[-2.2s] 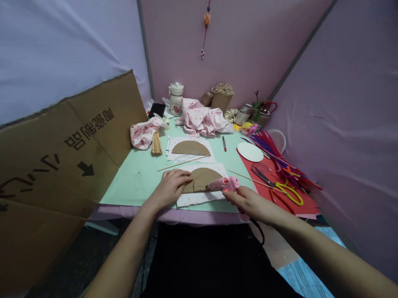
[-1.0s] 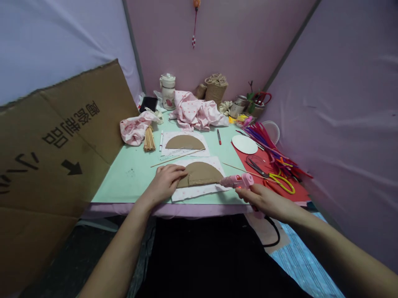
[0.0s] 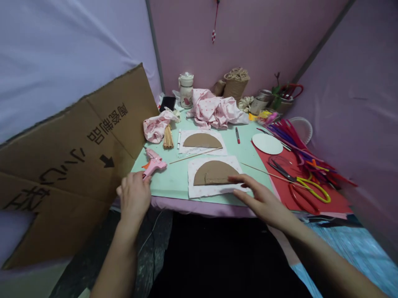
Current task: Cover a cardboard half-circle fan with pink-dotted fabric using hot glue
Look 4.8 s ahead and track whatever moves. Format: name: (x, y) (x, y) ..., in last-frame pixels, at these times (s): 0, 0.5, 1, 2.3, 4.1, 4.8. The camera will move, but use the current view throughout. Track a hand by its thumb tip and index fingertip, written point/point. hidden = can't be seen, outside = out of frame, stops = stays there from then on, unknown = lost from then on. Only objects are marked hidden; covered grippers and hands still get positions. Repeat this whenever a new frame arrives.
pink-dotted fabric piece: (215, 190) (220, 190) (221, 184) (218, 177) stops
translucent white glue stick: hidden hidden hidden (245, 165) (270, 89) (242, 131)
left hand: (149, 176)/(147, 174) (203, 196)/(199, 192) (201, 185)/(203, 187) (224, 196)/(227, 185) (229, 202)/(237, 195) (242, 145)/(239, 153)
right hand: (233, 189)/(228, 179) (245, 189)/(241, 185) (242, 181)/(240, 182) (240, 181)/(236, 177) (259, 97)/(251, 113) (257, 106)/(247, 113)

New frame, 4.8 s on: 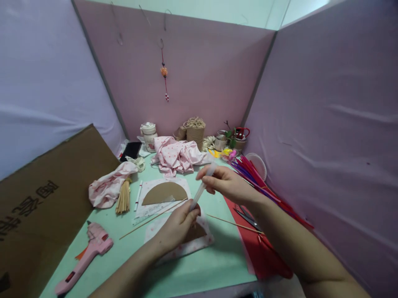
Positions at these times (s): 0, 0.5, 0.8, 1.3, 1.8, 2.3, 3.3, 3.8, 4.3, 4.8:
translucent white glue stick: (201, 187) (265, 102) (235, 119) (231, 124) stops
left hand: (200, 209)/(199, 218) (169, 205)/(169, 196) (151, 221)/(149, 211) (149, 221)/(149, 213) (175, 287)/(188, 275) (185, 281)/(191, 265) (183, 287)/(177, 263) (191, 286)/(190, 260) (182, 278)/(176, 261) (190, 280)/(190, 262)
right hand: (198, 181)/(194, 182) (271, 93)/(270, 95) (236, 110)/(236, 114) (232, 114)/(236, 117) (212, 241)/(203, 236) (199, 271)/(187, 259) (207, 261)/(201, 244) (197, 270)/(186, 252) (200, 262)/(194, 242) (196, 269)/(185, 251)

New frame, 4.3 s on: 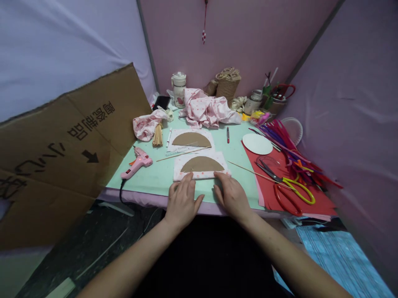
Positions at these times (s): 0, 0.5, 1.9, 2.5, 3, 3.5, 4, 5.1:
left hand: (200, 192)/(197, 181) (207, 193)/(208, 183) (204, 192)/(199, 182) (205, 192)/(205, 180) (203, 192)/(201, 182) (203, 193)/(204, 184) (203, 189)/(202, 181) (202, 190)/(201, 180)
right hand: (216, 186)/(213, 172) (213, 188)/(206, 174) (215, 184)/(213, 172) (212, 185)/(205, 172) (216, 184)/(212, 172) (218, 186)/(213, 170) (230, 173)/(225, 162) (218, 184)/(215, 169)

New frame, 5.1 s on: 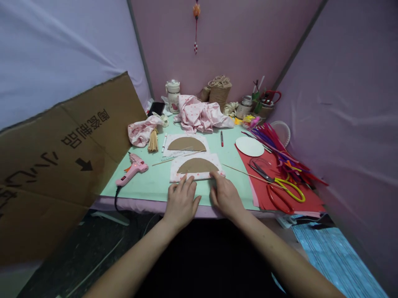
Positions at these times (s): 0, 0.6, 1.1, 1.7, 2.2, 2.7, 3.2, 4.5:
cardboard half-circle: (197, 166) (197, 166) (197, 166) (197, 166) (197, 166) (197, 166) (197, 166) (194, 159)
pink-dotted fabric piece: (198, 175) (198, 175) (198, 175) (198, 175) (198, 175) (198, 175) (198, 175) (187, 164)
left hand: (198, 193)/(197, 184) (195, 195)/(191, 181) (196, 195)/(193, 179) (199, 200)/(201, 187) (210, 195)/(207, 181) (211, 200)/(211, 192) (200, 186)/(198, 178) (195, 165)/(189, 158)
right hand: (214, 187)/(211, 172) (216, 186)/(214, 172) (215, 185)/(213, 174) (242, 177)/(241, 169) (281, 186)/(280, 182) (245, 170)/(242, 168) (209, 156)/(208, 155) (269, 192)/(273, 187)

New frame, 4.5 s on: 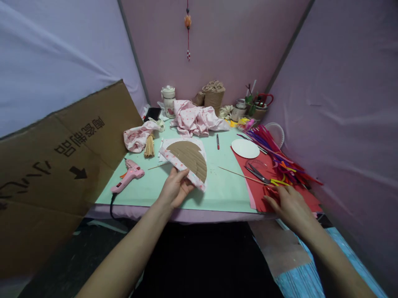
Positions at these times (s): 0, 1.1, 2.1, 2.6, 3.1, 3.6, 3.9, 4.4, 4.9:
cardboard half-circle: (190, 163) (190, 160) (195, 162) (189, 162) (184, 162) (195, 166) (201, 167) (201, 178) (201, 181)
pink-dotted fabric piece: (183, 169) (184, 167) (188, 169) (181, 170) (177, 170) (186, 172) (188, 170) (190, 180) (191, 185)
left hand: (191, 170)/(185, 162) (194, 173)/(188, 158) (207, 183)/(191, 166) (200, 184)/(183, 165) (197, 180)/(180, 165) (209, 189)/(192, 171) (208, 192)/(194, 166) (200, 198)/(188, 172) (187, 204)/(193, 204)
right hand: (266, 194)/(270, 189) (273, 195)/(279, 192) (218, 195)/(218, 193) (241, 189)/(241, 190) (271, 191)/(279, 190) (213, 197)/(205, 194) (212, 203)/(202, 201) (217, 193)/(213, 197) (219, 205)/(211, 200)

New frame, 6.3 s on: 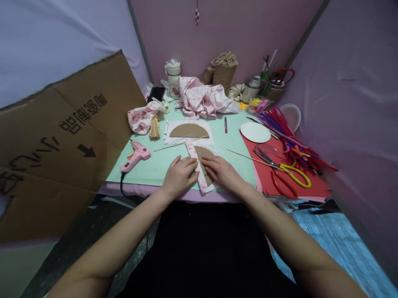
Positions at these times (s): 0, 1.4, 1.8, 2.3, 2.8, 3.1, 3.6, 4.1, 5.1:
left hand: (198, 171)/(201, 164) (208, 190)/(206, 185) (208, 197)/(206, 187) (205, 195)/(207, 186) (205, 186)/(205, 188) (206, 186)/(205, 189) (206, 184)/(205, 187) (201, 182)/(205, 181) (204, 189)/(207, 187)
right hand: (205, 166)/(198, 161) (222, 190)/(217, 180) (213, 189)/(210, 190) (210, 191)/(206, 189) (211, 188)/(210, 186) (217, 188)/(216, 184) (210, 179)/(211, 181) stops

